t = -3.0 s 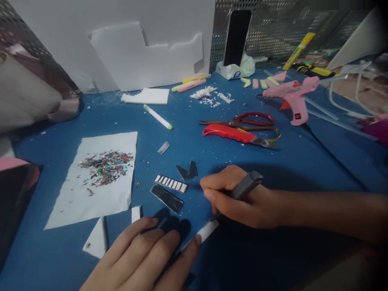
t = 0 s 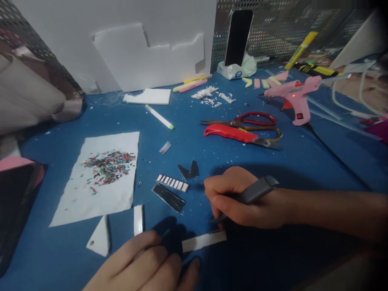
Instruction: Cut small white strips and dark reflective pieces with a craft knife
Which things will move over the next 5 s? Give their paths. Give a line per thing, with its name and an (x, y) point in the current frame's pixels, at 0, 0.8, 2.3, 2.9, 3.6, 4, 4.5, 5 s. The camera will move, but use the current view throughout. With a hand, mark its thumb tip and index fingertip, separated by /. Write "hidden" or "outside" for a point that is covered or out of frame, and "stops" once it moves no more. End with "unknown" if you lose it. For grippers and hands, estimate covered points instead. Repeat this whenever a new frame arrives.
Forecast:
gray marker pen: (246, 199) (250, 212) (220, 203) (224, 201) (229, 203) (230, 203) (231, 206) (236, 213)
white strip with black markings: (204, 241) (196, 238) stops
right hand: (209, 203)/(224, 217) (214, 237)/(230, 235) (195, 210)/(210, 208) (196, 208)/(215, 210) (199, 212)/(221, 216) (200, 213)/(223, 218) (205, 219)/(230, 220) (210, 233)/(234, 228)

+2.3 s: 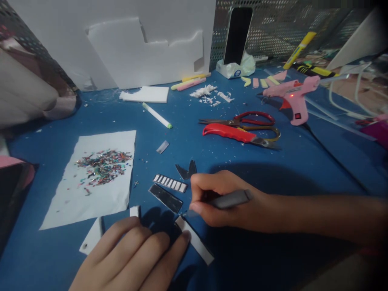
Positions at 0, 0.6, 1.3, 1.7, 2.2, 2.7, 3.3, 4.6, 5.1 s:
gray marker pen: (218, 204) (222, 202) (227, 204) (228, 204) (229, 207) (235, 214) (238, 222) (226, 219) (229, 216)
white strip with black markings: (195, 240) (195, 240) (195, 240) (195, 240) (195, 240) (194, 240) (194, 239) (194, 241) (196, 250)
left hand: outside/(188, 240) outside/(188, 240) (167, 284)/(186, 241) (158, 268)/(186, 241) (164, 276)/(186, 240) (160, 267)/(187, 238) (176, 288)/(187, 238) unknown
right hand: (192, 211)/(208, 209) (194, 210)/(213, 211) (197, 214)/(219, 218) (198, 215)/(222, 220) (203, 221)/(229, 221) (208, 235)/(232, 230) (213, 241)/(235, 234) (198, 243)/(183, 224) (198, 231)/(187, 222)

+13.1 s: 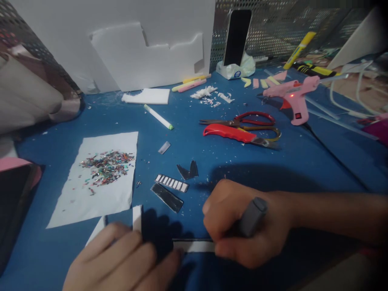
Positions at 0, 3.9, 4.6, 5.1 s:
gray marker pen: (246, 223) (241, 223) (239, 226) (243, 214)
right hand: (217, 257)/(240, 245) (202, 230)/(226, 229) (202, 233)/(226, 229) (204, 224)/(232, 225)

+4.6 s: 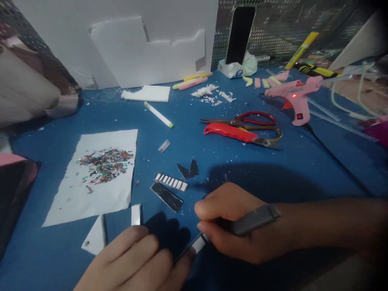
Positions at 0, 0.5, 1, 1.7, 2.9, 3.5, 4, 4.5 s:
gray marker pen: (240, 226) (245, 215) (244, 218) (242, 219) (235, 229) (235, 231) (241, 218) (230, 239)
left hand: (168, 260)/(191, 255) (165, 262)/(191, 255) (165, 261)/(191, 256) (165, 257)/(191, 253) (167, 261)/(190, 254) (173, 271)/(190, 255) (168, 269)/(185, 263) (173, 259)/(184, 256)
right hand: (202, 233)/(227, 230) (204, 224)/(233, 226) (205, 221)/(231, 224) (204, 223)/(233, 225) (197, 232)/(220, 233) (198, 237)/(222, 236) (196, 211)/(225, 230) (190, 243)/(217, 242)

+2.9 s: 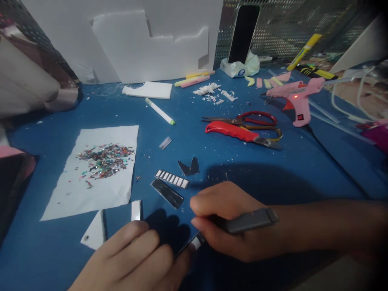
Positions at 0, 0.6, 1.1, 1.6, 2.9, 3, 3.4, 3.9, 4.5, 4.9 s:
gray marker pen: (235, 226) (236, 228) (243, 215) (231, 235) (246, 209) (247, 210) (273, 218) (273, 229) (246, 178) (224, 178)
white strip with black markings: (192, 247) (192, 247) (190, 249) (188, 249) (189, 251) (189, 251) (189, 251) (189, 258) (174, 240) (174, 225)
left hand: (167, 257)/(189, 250) (173, 266)/(189, 251) (168, 264)/(185, 258) (173, 254)/(184, 252) (174, 288)/(185, 284) outside unknown
right hand: (197, 228)/(221, 229) (198, 233)/(222, 233) (197, 207)/(226, 226) (191, 238)/(217, 238) (198, 208)/(212, 217) (199, 209)/(212, 217) (214, 215)/(221, 222) (219, 227)/(222, 243) (194, 164)/(199, 196) (181, 181)/(197, 176)

